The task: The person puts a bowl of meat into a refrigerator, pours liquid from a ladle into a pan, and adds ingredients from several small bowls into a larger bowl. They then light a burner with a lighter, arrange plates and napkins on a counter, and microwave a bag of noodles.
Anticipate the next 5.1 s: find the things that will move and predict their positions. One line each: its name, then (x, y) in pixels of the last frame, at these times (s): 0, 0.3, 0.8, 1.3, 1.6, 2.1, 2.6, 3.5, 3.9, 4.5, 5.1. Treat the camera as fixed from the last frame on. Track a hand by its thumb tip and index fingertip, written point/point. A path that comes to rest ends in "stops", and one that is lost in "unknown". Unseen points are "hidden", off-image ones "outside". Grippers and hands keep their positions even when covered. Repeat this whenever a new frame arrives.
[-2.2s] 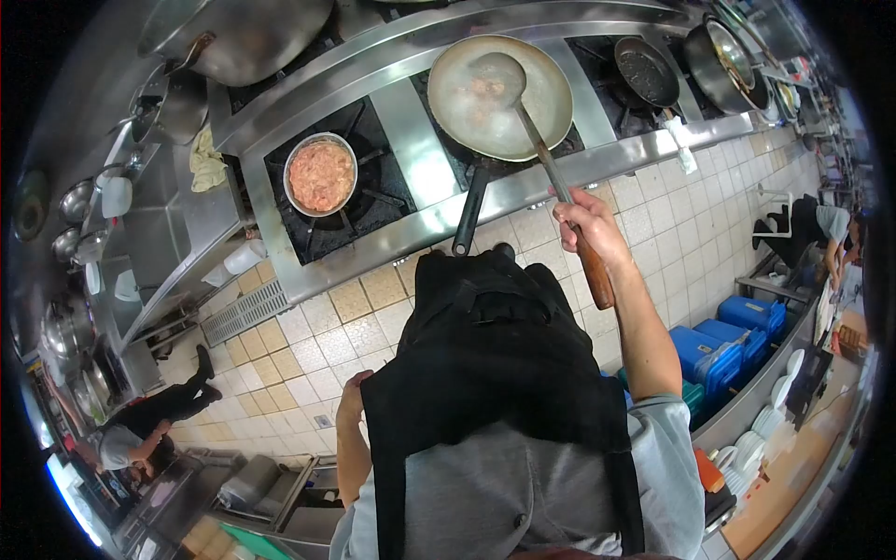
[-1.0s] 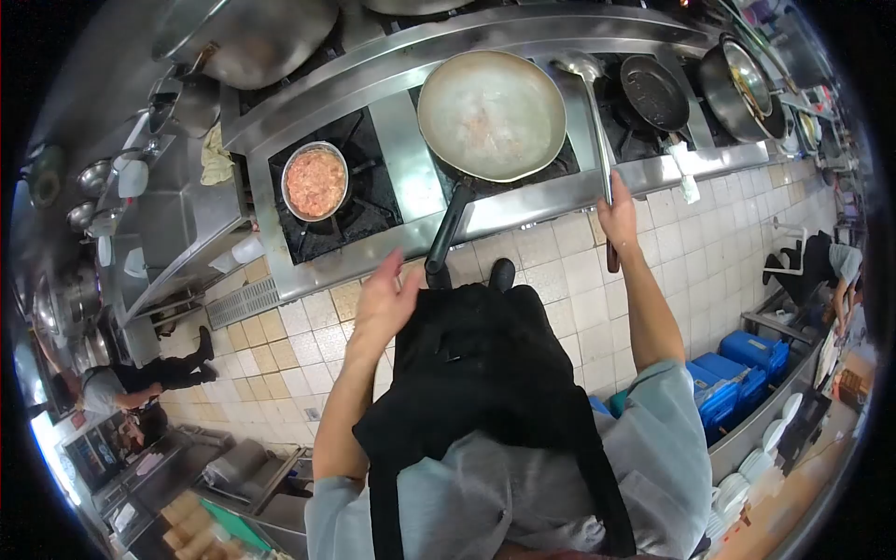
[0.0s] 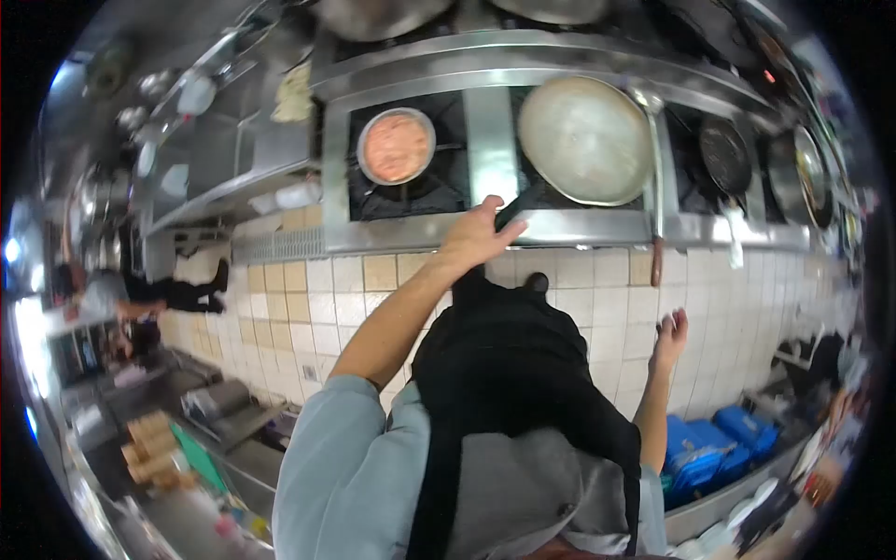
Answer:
metal bowl of minced meat: (396, 147) (396, 147) (385, 152) (330, 348) (354, 439) (324, 460) (263, 444) (195, 386) (165, 361) (156, 363) (146, 379)
left hand: (515, 224)/(492, 209) (384, 188)/(385, 189) (370, 173)/(365, 175) (339, 375)/(328, 366) (373, 453)/(364, 449) (339, 472)/(331, 469) (274, 453)/(271, 453) (198, 396)/(198, 394) (166, 366)/(169, 368) (154, 363)/(158, 369) (145, 375)/(149, 382)
right hand: (667, 317)/(677, 308) (636, 337)/(645, 329) (589, 323)/(597, 314) (558, 297)/(556, 291) (520, 304)/(518, 298) (339, 316)/(341, 309) (281, 295)/(287, 297) (204, 284)/(202, 279) (180, 263)/(183, 261) (134, 305)/(136, 306) (110, 327)/(110, 327)

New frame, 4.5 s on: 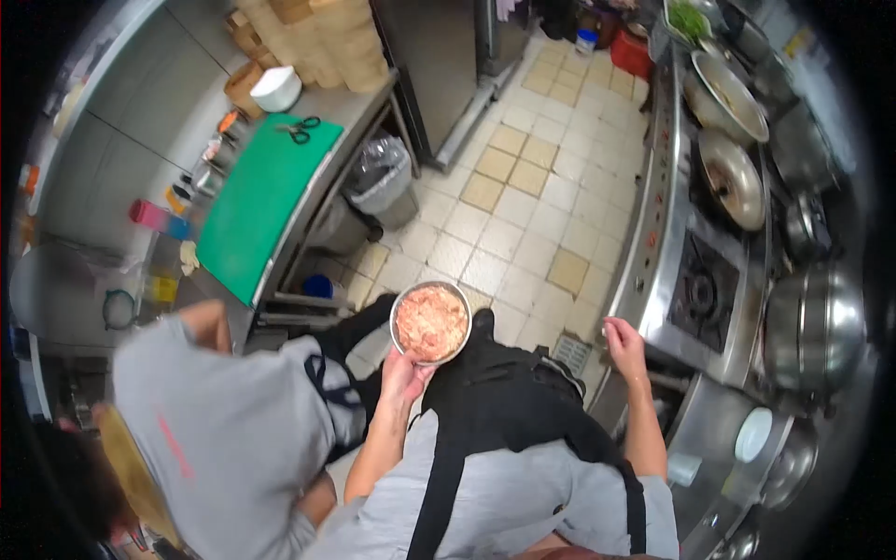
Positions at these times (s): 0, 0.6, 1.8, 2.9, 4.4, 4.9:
metal bowl of minced meat: (430, 323) (417, 202) (409, 190) (468, 94) hidden hidden
refrigerator door: (437, 67) (437, 67) (437, 67) outside outside outside
left hand: (422, 357)/(414, 326) (420, 233)/(403, 213) (434, 199)/(414, 203) (481, 102)/(463, 103) (423, 70)/(414, 76) (442, 146)/(429, 157)
right hand: (609, 326)/(605, 321) (626, 116)/(624, 112) outside outside (585, 12)/(582, 16) (577, 27)/(571, 30)

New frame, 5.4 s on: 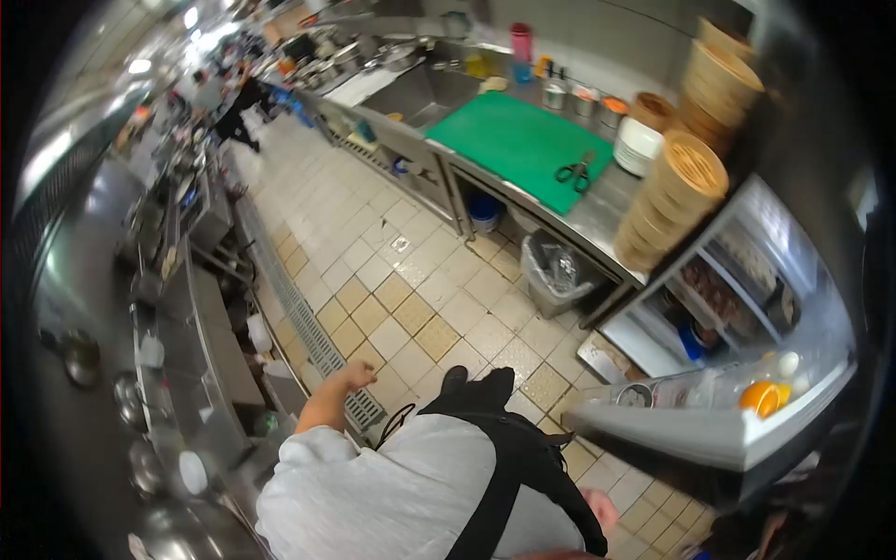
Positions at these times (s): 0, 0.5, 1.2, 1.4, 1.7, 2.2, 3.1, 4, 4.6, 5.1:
left hand: (375, 382)/(372, 374) (332, 382)/(334, 382) (271, 312)/(272, 319) (302, 349)/(310, 357) (360, 349)/(362, 353) (250, 313)/(253, 317) (272, 252)/(275, 262) (173, 232)/(168, 238) (175, 245)/(169, 247) (167, 238)/(163, 241)
right hand: (601, 494)/(591, 495) (471, 254)/(471, 260) (376, 181)/(377, 182) (353, 160)/(355, 164) (295, 175)/(295, 178) (289, 164)/(293, 166) (239, 153)/(239, 153) (223, 168)/(226, 170) (225, 161)/(228, 162) (226, 169)/(229, 170)

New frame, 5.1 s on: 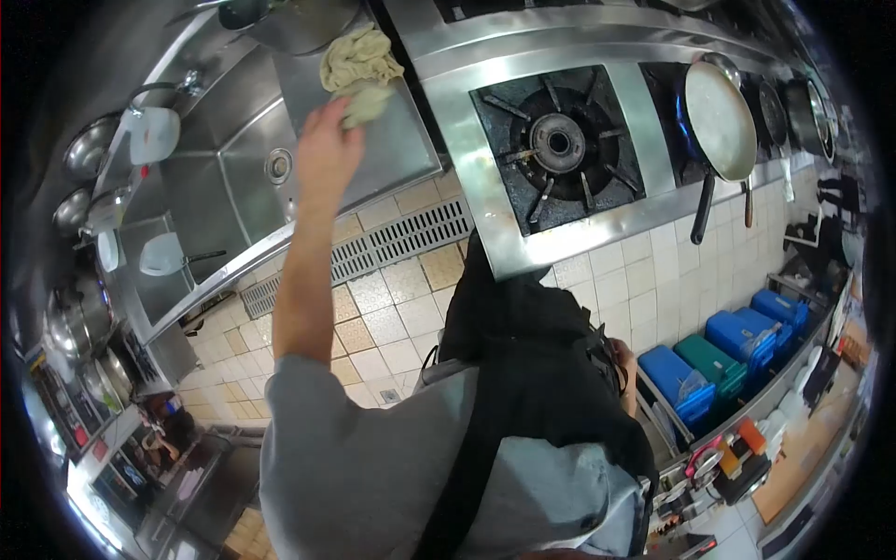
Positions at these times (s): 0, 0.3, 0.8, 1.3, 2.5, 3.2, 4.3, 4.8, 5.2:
pale yellow cloth: (364, 102) (479, 146) (567, 259) (351, 159) hidden hidden (336, 151) stops
shiny steel frying pan with browned rim: hidden hidden hidden hidden (514, 168) (510, 162) (429, 374) (466, 351) (617, 190)
left hand: (353, 125)/(350, 102) (482, 165)/(487, 151) (563, 285)/(570, 265) (408, 245)/(351, 238) (514, 345)/(506, 330) (514, 331)/(507, 318) (508, 358)/(513, 355) (497, 391)/(482, 389) (564, 281)/(552, 269)
right hand: (609, 343)/(607, 340) (628, 334)/(627, 331) (642, 295)/(639, 293) (658, 289)/(656, 287) (534, 216)/(540, 205) (520, 182)/(525, 185) (523, 382)/(526, 380) (601, 355)/(594, 345) (688, 322)/(683, 319)

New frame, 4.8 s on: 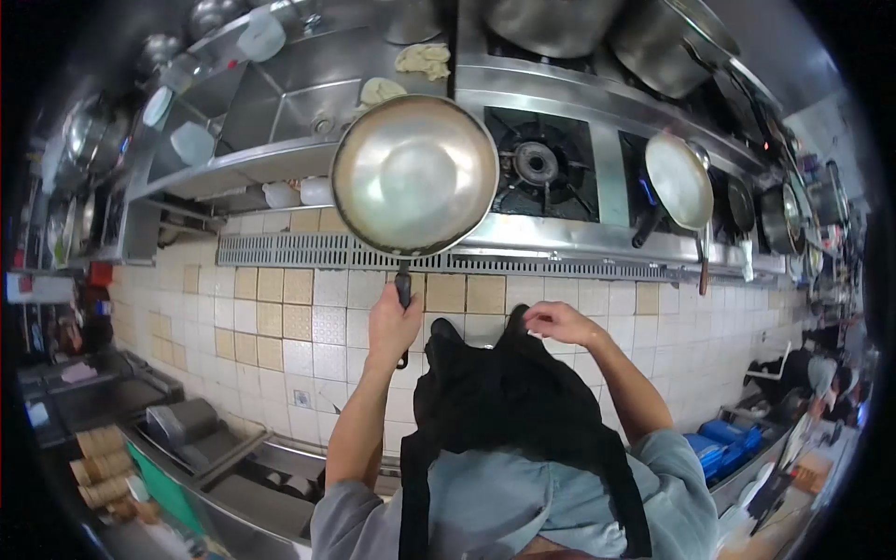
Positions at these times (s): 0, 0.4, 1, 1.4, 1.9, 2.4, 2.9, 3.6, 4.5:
long metal ladle with wooden handle: (700, 235) (700, 235) (700, 235) (700, 235) (712, 222) (707, 208) (780, 194) (748, 57) (735, 34)
shiny steel frying pan with browned rim: (414, 175) (559, 142) (567, 136) (568, 130) (611, 134) (655, 101) (686, 92) (691, 46) (694, 33)
left hand: (417, 298)/(403, 296) (508, 228)/(501, 221) (504, 222)/(489, 196) (509, 223)/(496, 210) (559, 214)/(553, 209) (621, 195)/(616, 187) (633, 169)/(627, 161) (648, 129)/(639, 125) (656, 116)/(648, 113)
right hand: (529, 327)/(525, 320) (628, 343)/(623, 341) (618, 342)/(615, 338) (661, 316)/(663, 310) (709, 264)/(721, 254) (711, 258)/(715, 248) (770, 238)/(768, 227) (758, 67)/(755, 68) (750, 26)/(750, 31)

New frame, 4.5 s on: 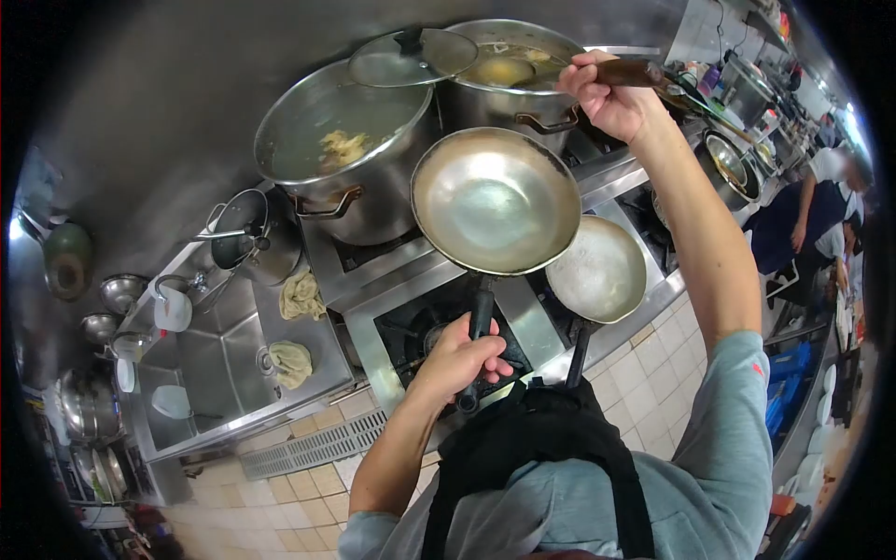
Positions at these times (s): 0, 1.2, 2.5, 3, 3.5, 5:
long metal ladle with wooden handle: (567, 74) (652, 278) (573, 94) (579, 74) (673, 124) (575, 96)
shiny steel frying pan with browned rim: (496, 202) (527, 226) (503, 213) (504, 216) (519, 223) (494, 226)
left hand: (503, 341)/(495, 334) (528, 360)/(519, 356) (507, 347)/(499, 341) (507, 350)/(501, 344) (522, 355)/(514, 352) (501, 358)/(494, 352)
right hand: (580, 57)/(583, 67) (705, 316)/(667, 302) (579, 103)/(584, 113) (611, 56)/(603, 68) (742, 132)/(678, 140) (585, 118)/(581, 112)

